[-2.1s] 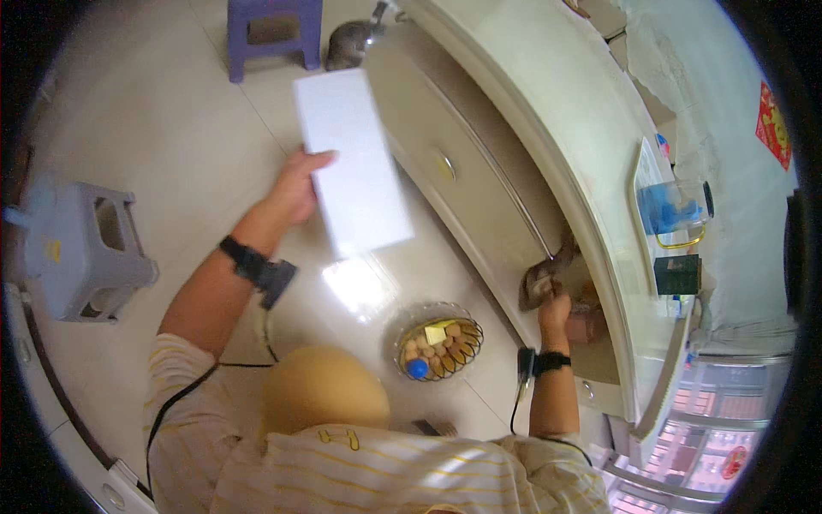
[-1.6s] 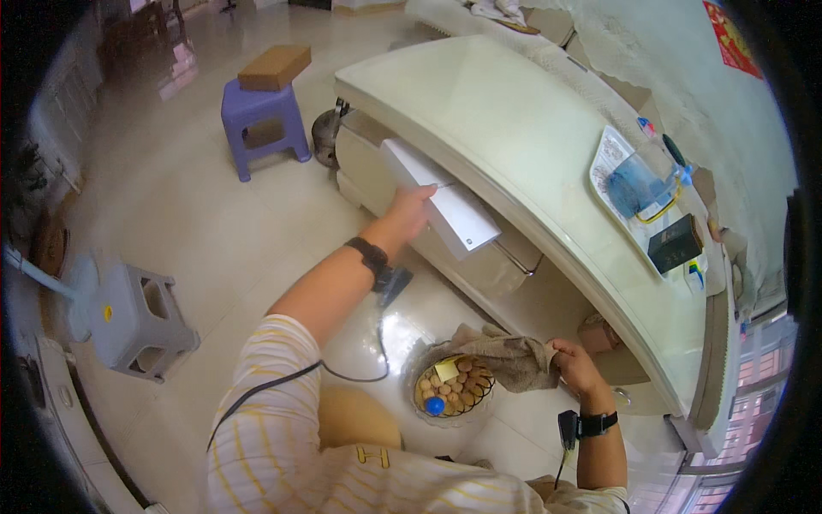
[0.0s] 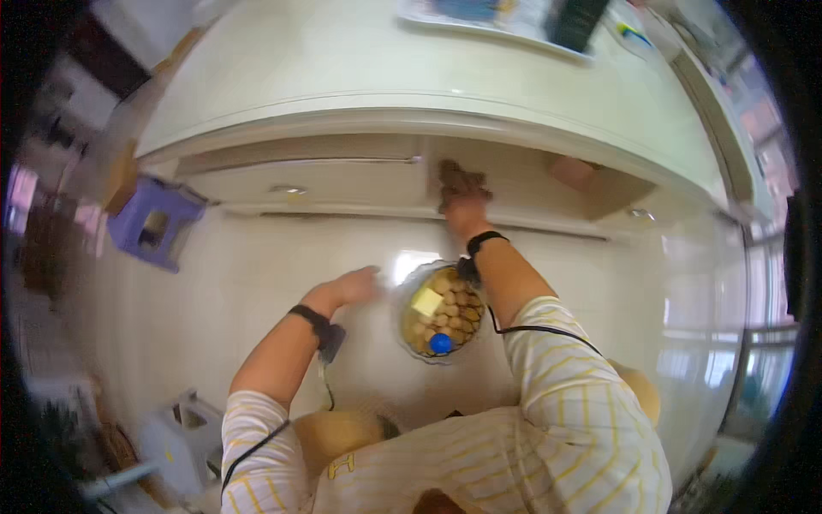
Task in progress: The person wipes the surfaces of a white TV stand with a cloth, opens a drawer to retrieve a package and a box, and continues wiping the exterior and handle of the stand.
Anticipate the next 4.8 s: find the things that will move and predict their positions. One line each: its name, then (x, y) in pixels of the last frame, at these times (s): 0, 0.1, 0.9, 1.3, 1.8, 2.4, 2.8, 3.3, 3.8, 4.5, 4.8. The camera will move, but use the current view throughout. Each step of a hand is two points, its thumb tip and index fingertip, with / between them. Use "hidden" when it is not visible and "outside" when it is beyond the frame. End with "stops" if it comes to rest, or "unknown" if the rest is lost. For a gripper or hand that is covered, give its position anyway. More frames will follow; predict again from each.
gray-brown cleaning cloth: (459, 181) (455, 187) (527, 262) (544, 278) (569, 232) (490, 220) (436, 214) (408, 269) (257, 243) (250, 203) (296, 199)
glass dish with basket of walnuts: (441, 312) (441, 312) (459, 312) (472, 248) (508, 180) (507, 125) (478, 131) stops
left hand: (378, 293)/(378, 268) (378, 300)/(377, 273) (407, 309)/(419, 297) (424, 261)/(428, 243) (435, 271)/(421, 242) (397, 324)/(370, 274) (385, 308)/(375, 276) (384, 224)/(409, 223) (239, 227)/(243, 229) (250, 204)/(248, 199) (291, 202)/(288, 197)
right hand: (452, 197)/(451, 178) (454, 202)/(450, 186) (532, 262)/(527, 247) (528, 242)/(520, 256) (570, 197)/(560, 201) (543, 131)/(544, 124) (445, 208)/(438, 191) (400, 241)/(398, 220) (475, 103)/(405, 87) (467, 113)/(413, 92) (467, 108)/(407, 87)

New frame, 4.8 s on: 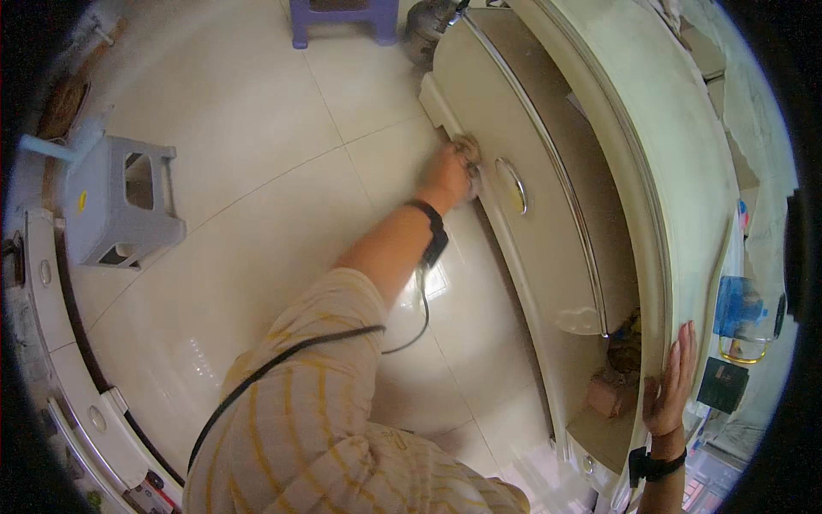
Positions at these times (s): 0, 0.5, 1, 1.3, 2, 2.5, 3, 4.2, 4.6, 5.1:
gray-brown cleaning cloth: (467, 161) (511, 275) (504, 213) (407, 85) (433, 53) (533, 201) (527, 187) (539, 328) (537, 284) (526, 293)
left hand: (462, 157)/(465, 149) (506, 261)/(509, 260) (492, 187)/(496, 177) (416, 74)/(416, 70) (457, 51)/(440, 42) (583, 267)/(556, 217) (580, 232)/(558, 207) (526, 262)/(548, 274) (523, 246)/(543, 248) (524, 257)/(531, 262)

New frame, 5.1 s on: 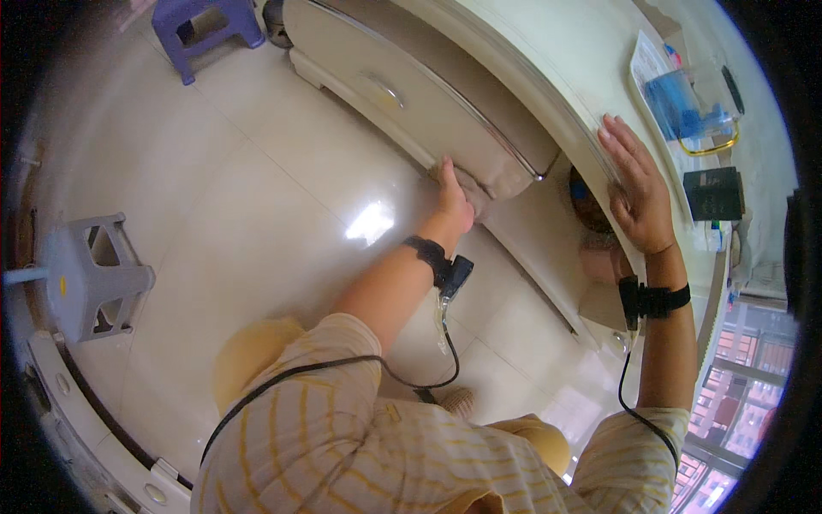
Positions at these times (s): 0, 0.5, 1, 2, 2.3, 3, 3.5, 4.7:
gray-brown cleaning cloth: (467, 191) (507, 181) (487, 163) (488, 192) (469, 190) (435, 160) (468, 186) (458, 160)
left hand: (445, 157)/(463, 164) (540, 198)/(533, 185) (528, 203)/(511, 167) (539, 220)/(513, 189) (514, 196)/(501, 193) (449, 147)/(448, 148) (477, 165)/(495, 169) (464, 144)/(481, 145)
right hand: (627, 190)/(601, 130) (621, 187)/(604, 133) (616, 187)/(607, 131) (615, 186)/(610, 134) (614, 182)/(610, 131) (612, 187)/(610, 131) (611, 184)/(609, 129) (619, 176)/(615, 129)

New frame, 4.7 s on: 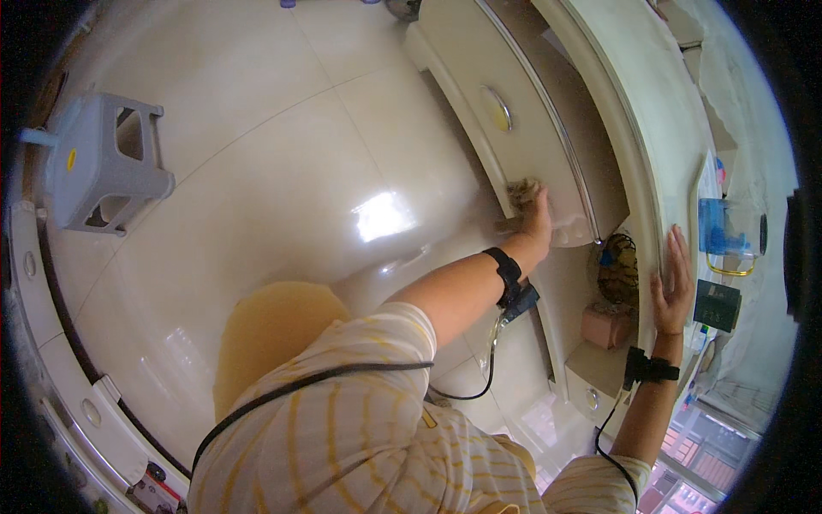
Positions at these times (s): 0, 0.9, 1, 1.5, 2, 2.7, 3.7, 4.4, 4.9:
gray-brown cleaning cloth: (523, 194) (453, 78) (438, 58) (409, 34) (434, 101) (523, 279) (407, 48) (486, 181) (479, 200)
left hand: (538, 184)/(545, 189) (429, 55)/(449, 60) (422, 36)/(441, 44) (438, 41)/(425, 34) (458, 134)/(451, 116) (518, 253)/(518, 259) (403, 23)/(410, 26) (468, 158)/(486, 152) (474, 179)/(483, 184)
right hand: (659, 268)/(671, 232) (659, 284)/(672, 248) (658, 284)/(669, 247) (659, 295)/(669, 255) (657, 283)/(671, 242) (656, 278)/(670, 241) (656, 294)/(670, 252) (657, 281)/(670, 238) (658, 282)/(672, 244)

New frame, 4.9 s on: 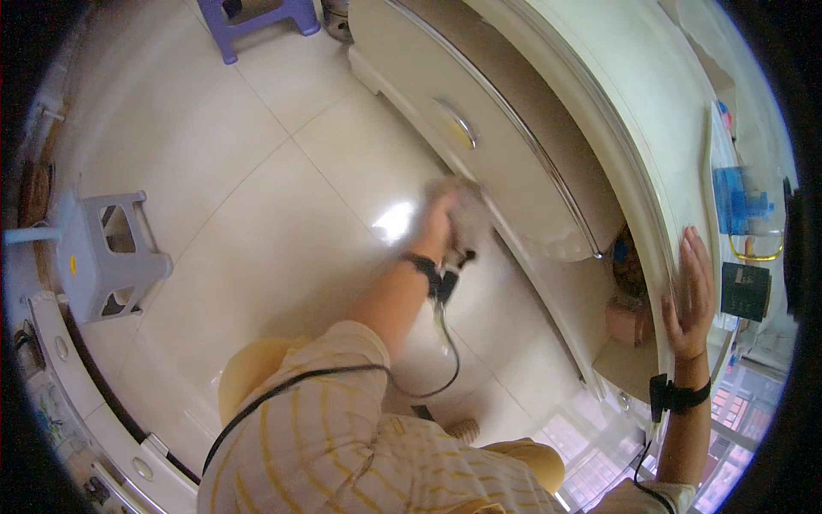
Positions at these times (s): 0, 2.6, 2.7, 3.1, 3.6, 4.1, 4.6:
gray-brown cleaning cloth: (465, 216) (350, 103) (347, 104) (442, 238) (615, 371) (629, 410) (632, 393)
left hand: (453, 196)/(467, 197) (365, 99)/(359, 85) (364, 100)/(357, 87) (431, 243)/(443, 241) (613, 383)/(630, 356) (660, 329)/(683, 356) (656, 321)/(681, 341)
right hand: (673, 289)/(685, 238) (670, 300)/(683, 248) (670, 298)/(682, 245) (663, 272)/(682, 233) (604, 421)/(634, 401) (630, 419)/(634, 417) (621, 395)/(635, 394)

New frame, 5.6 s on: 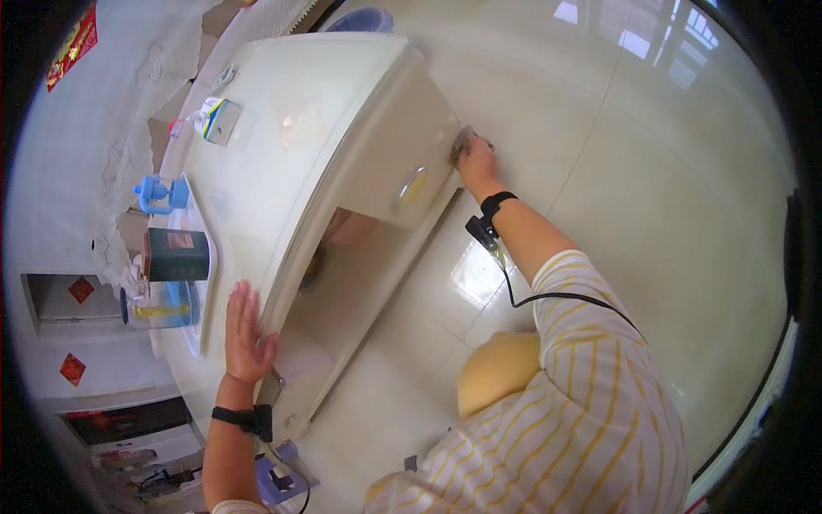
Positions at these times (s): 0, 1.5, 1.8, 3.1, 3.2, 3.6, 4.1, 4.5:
gray-brown cleaning cloth: (460, 145) (421, 237) (498, 145) (440, 239) (423, 280) (430, 297) (491, 151) (496, 162)
right hand: (463, 149)/(464, 138) (434, 245)/(420, 244) (492, 143)/(493, 140) (433, 222)/(429, 219) (422, 278)/(415, 271) (438, 294)/(432, 296) (485, 152)/(486, 139) (488, 160)/(489, 158)

